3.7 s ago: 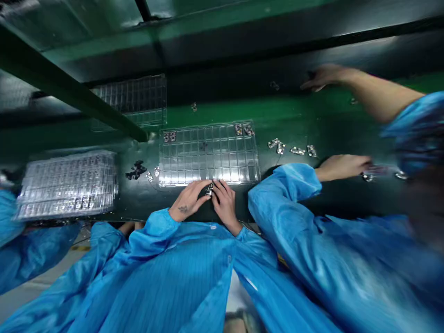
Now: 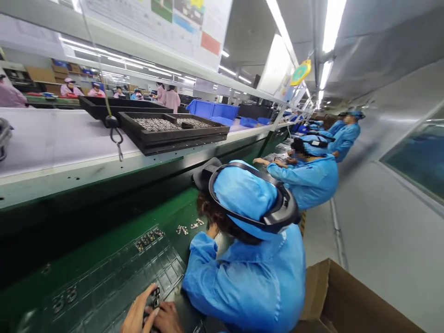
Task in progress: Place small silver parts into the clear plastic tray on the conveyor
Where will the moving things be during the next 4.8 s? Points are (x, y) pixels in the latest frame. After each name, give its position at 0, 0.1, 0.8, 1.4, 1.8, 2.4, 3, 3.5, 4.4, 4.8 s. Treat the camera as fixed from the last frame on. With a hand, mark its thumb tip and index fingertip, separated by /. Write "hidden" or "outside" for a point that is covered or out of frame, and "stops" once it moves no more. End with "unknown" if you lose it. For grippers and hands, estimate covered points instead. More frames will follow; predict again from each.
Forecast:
small silver part: (156, 297) (153, 293) (136, 273) (120, 294) outside hidden hidden hidden hidden hidden

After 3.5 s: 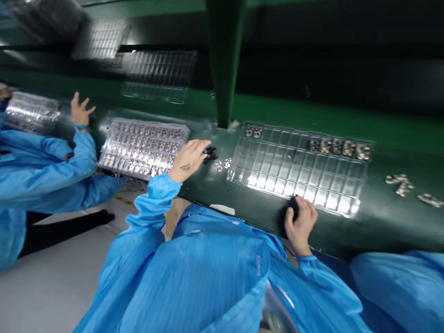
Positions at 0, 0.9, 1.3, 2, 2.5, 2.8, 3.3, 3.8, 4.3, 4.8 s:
small silver part: (249, 130) (249, 130) (249, 130) (249, 130) (249, 130) (249, 130) (255, 133) (252, 136) (154, 142) (173, 136)
left hand: (206, 155)/(210, 144) (254, 139)/(258, 130) (254, 142)/(260, 130) (252, 140)/(260, 129) (253, 139)/(265, 129) (252, 137)/(263, 128) (249, 132)/(257, 126) (243, 136)/(249, 126) (158, 146)/(156, 137) (169, 143)/(173, 134)

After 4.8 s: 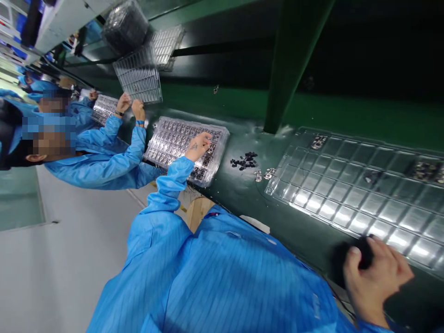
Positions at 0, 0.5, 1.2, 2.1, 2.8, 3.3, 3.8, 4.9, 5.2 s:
small silver part: (318, 142) (318, 142) (317, 145) hidden (209, 143) (218, 133) hidden hidden hidden
left hand: (206, 147)/(210, 138) (210, 148)/(216, 139) (320, 151)/(325, 144) (325, 154)/(338, 143) (211, 151)/(212, 135) (215, 139)/(221, 127) (270, 191)/(277, 186) (300, 251)/(307, 252) (297, 243)/(306, 246)
right hand: (352, 249)/(370, 234) (355, 251)/(370, 240) (364, 257)/(379, 247) (365, 260)/(379, 248) (355, 250)/(374, 238) (355, 249)/(382, 238) (342, 256)/(351, 254) (316, 254)/(312, 259) (312, 245)/(309, 251)

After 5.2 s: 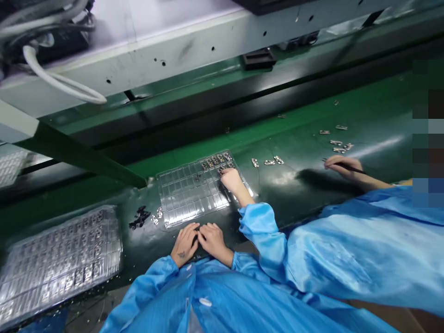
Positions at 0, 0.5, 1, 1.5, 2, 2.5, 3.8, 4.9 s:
left hand: (195, 238)/(199, 234) (183, 223)/(186, 216) (187, 220)/(192, 214) stops

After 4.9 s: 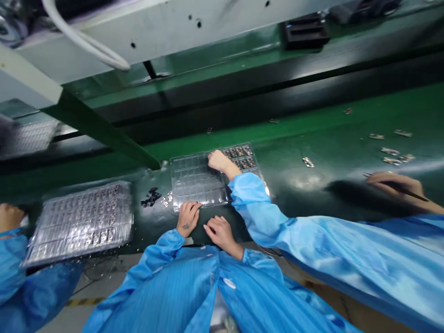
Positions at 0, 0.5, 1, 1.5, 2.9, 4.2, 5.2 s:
clear plastic compartment tray: (215, 178) (215, 178) (215, 178) (215, 178) (215, 178) (215, 178) (225, 175)
left hand: (197, 210)/(201, 204) (196, 210)/(200, 203) (187, 176)/(191, 171) (207, 134)/(208, 132) (189, 149)/(191, 144) (208, 235)/(215, 221) (181, 176)/(176, 181)
right hand: (206, 225)/(210, 230) (204, 224)/(209, 230) (211, 221)/(213, 227) (212, 223)/(213, 228) (210, 223)/(212, 228) (209, 230)/(212, 233) (217, 207)/(208, 203)

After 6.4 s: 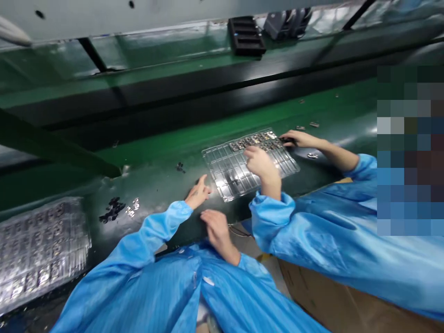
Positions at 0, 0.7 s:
left hand: (207, 189)/(205, 176) (170, 214)/(175, 205)
right hand: (212, 219)/(207, 215) (177, 215)/(175, 216)

